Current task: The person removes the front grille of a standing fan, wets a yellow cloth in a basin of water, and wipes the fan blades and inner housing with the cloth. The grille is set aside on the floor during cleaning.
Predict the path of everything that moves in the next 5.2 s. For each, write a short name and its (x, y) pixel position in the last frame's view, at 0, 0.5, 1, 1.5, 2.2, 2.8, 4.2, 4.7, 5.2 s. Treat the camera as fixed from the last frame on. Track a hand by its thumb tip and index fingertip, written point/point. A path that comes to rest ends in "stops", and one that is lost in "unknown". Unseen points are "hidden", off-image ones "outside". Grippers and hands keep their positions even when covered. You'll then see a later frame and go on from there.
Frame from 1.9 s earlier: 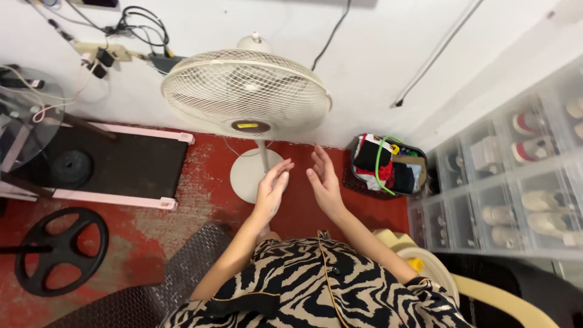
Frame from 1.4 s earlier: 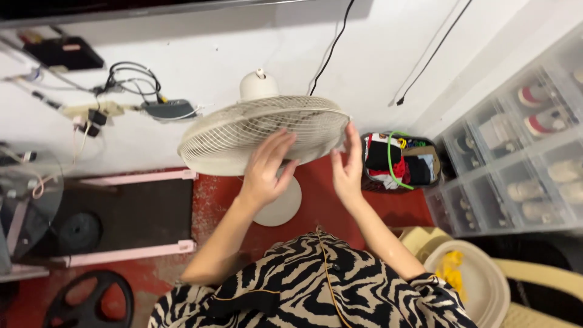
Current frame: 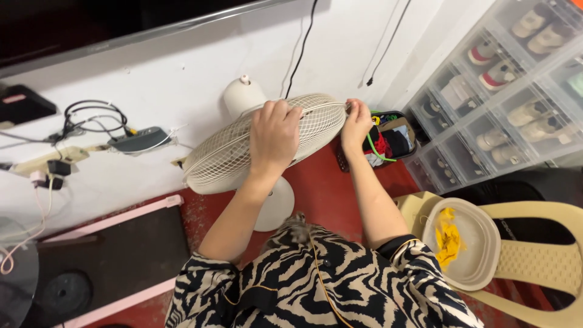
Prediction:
white front fan grille: (269, 149) (264, 154) (260, 154) (265, 150) (263, 148) (262, 146) (260, 146) (255, 154) (252, 151)
white standing fan: (255, 128) (249, 128) (244, 128) (245, 125) (243, 125) (243, 122) (245, 122) (243, 127) (243, 122)
left hand: (298, 116)/(300, 111) (281, 119)/(284, 113) (171, 184)/(171, 179) (176, 195)/(186, 196) (172, 185)/(178, 197) (164, 189)/(174, 193) (163, 195)/(146, 201) (349, 128)/(359, 102) (338, 116)/(342, 95)
right hand: (356, 101)/(350, 101) (287, 126)/(284, 105) (231, 159)/(222, 149) (210, 160)/(210, 149) (204, 161)/(211, 149) (236, 151)/(238, 129) (324, 133)/(315, 131) (325, 138)/(320, 129) (302, 140)/(291, 138)

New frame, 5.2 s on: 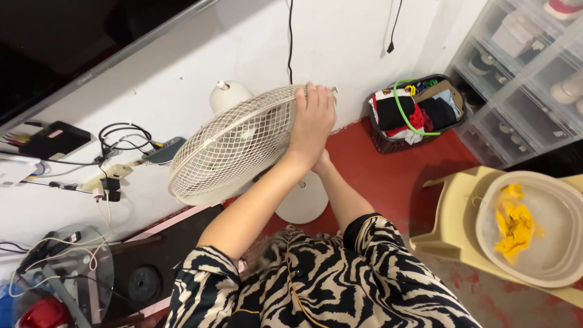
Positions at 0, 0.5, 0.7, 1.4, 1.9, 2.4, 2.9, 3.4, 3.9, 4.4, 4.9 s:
white front fan grille: (255, 153) (251, 146) (251, 148) (251, 144) (253, 139) (257, 147) (255, 150) (237, 160) (225, 176) (262, 148) (263, 148)
white standing fan: (242, 126) (241, 118) (241, 118) (240, 121) (244, 117) (247, 122) (242, 125) (219, 138) (207, 152) (241, 125) (246, 124)
left hand: (322, 107)/(322, 84) (319, 104)/(317, 85) (319, 107)/(319, 85) (317, 108)/(317, 86) (324, 118)/(323, 87) (322, 109)/(321, 94) (321, 114)/(332, 85) (237, 178)/(176, 162) (212, 194)/(180, 176) (240, 181)/(245, 172) (256, 167)/(259, 161)
right hand: (309, 133)/(299, 131) (306, 119)/(294, 117) (305, 116)/(295, 112) (319, 129)/(313, 125) (324, 132)/(316, 129) (348, 110)/(347, 100) (317, 106)/(328, 87) (311, 104)/(307, 85) (213, 157)/(212, 138) (210, 149)/(210, 131) (213, 143)/(215, 127)

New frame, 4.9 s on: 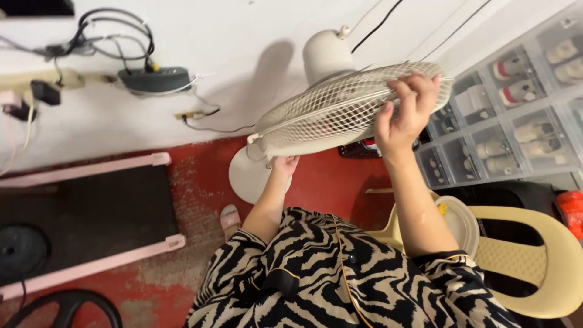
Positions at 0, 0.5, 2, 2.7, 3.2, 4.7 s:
white front fan grille: (346, 123) (341, 126) (385, 152) (464, 164) (427, 192) (317, 195)
white standing fan: (339, 91) (334, 94) (262, 108) stops
left hand: (286, 138)/(289, 132) (283, 137)/(288, 132) (292, 155)/(302, 156) (344, 153)/(351, 149) (334, 176)/(341, 173) (284, 188)/(281, 180)
right hand: (385, 100)/(391, 85) (382, 103)/(386, 86) (454, 139)/(457, 126) outside/(565, 197) (500, 229)/(499, 228) (324, 236)/(324, 235)

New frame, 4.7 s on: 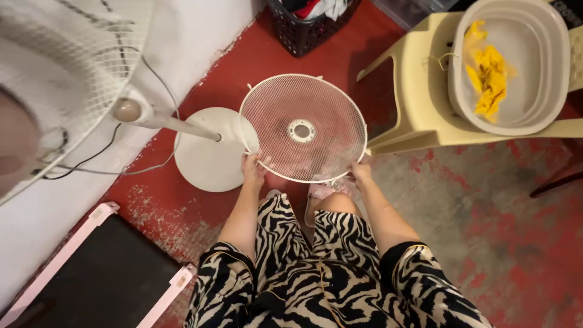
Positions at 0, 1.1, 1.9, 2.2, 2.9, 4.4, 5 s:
white front fan grille: (302, 129) (308, 116) (297, 125) stops
beige plastic chair: (446, 96) (446, 96) (446, 96) (436, 114) (470, 118) (575, 146) outside
beige plastic basin: (510, 66) (510, 66) (510, 66) (510, 66) (526, 76) (502, 162) (494, 165)
left hand: (258, 155)/(251, 146) (281, 147)/(274, 143) (295, 134)/(290, 127) (337, 128)/(334, 119) (384, 127)/(381, 116) (428, 150)/(426, 136) (432, 147)/(427, 135)
right hand: (350, 163)/(350, 161) (327, 162)/(326, 163) (356, 149)/(355, 149) (411, 141)/(435, 151) (433, 125)/(434, 134) (410, 199)/(415, 202) (407, 207)/(407, 209)

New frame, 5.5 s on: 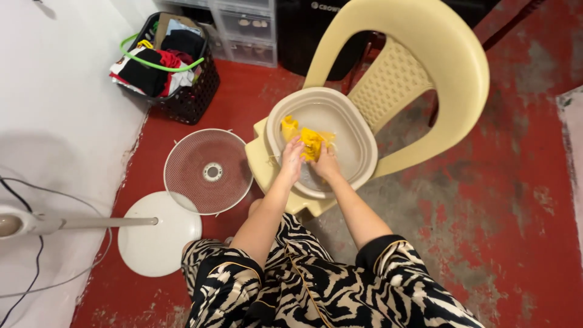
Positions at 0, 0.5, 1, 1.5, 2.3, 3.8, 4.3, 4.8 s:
yellow cloth: (310, 142) (310, 151) (316, 155) stops
left hand: (302, 143)/(299, 135) (304, 143)/(302, 138) (307, 138)/(323, 139) (306, 139)/(315, 142) (303, 169)/(302, 158) (306, 141)/(317, 146) (316, 169)/(308, 150) (314, 151)/(307, 149)
right hand: (309, 160)/(324, 138) (312, 148)/(312, 146) (311, 137)/(317, 140) (306, 139)/(313, 145) (318, 166)/(329, 149) (316, 131)/(315, 132) (321, 158)/(318, 146) (324, 161)/(325, 149)

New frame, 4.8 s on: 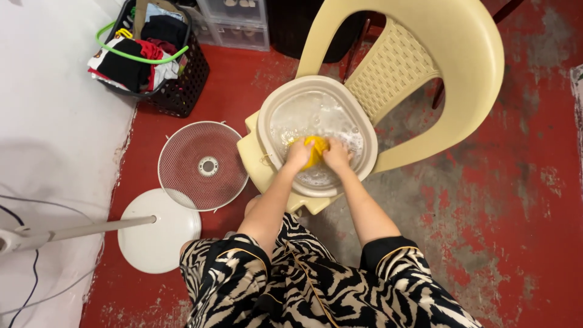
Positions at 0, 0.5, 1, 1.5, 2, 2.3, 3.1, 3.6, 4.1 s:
yellow cloth: (314, 150) (322, 133) (317, 130) (324, 140) (317, 134) (315, 136) (318, 139) (316, 140) (322, 144)
left hand: (313, 141)/(307, 138) (327, 125)/(320, 116) (300, 115)/(310, 110) (330, 129)/(326, 122) (296, 118)/(308, 124) (295, 122)/(307, 128) (299, 128)/(313, 128) (297, 132)/(309, 132) (310, 125)/(316, 123)
right hand: (324, 151)/(325, 138) (316, 137)/(322, 126) (326, 130)/(329, 119) (331, 119)/(320, 122) (323, 127)/(328, 124) (317, 129)/(321, 127) (337, 110)/(327, 130) (334, 114)/(324, 133) (318, 132)/(319, 135)

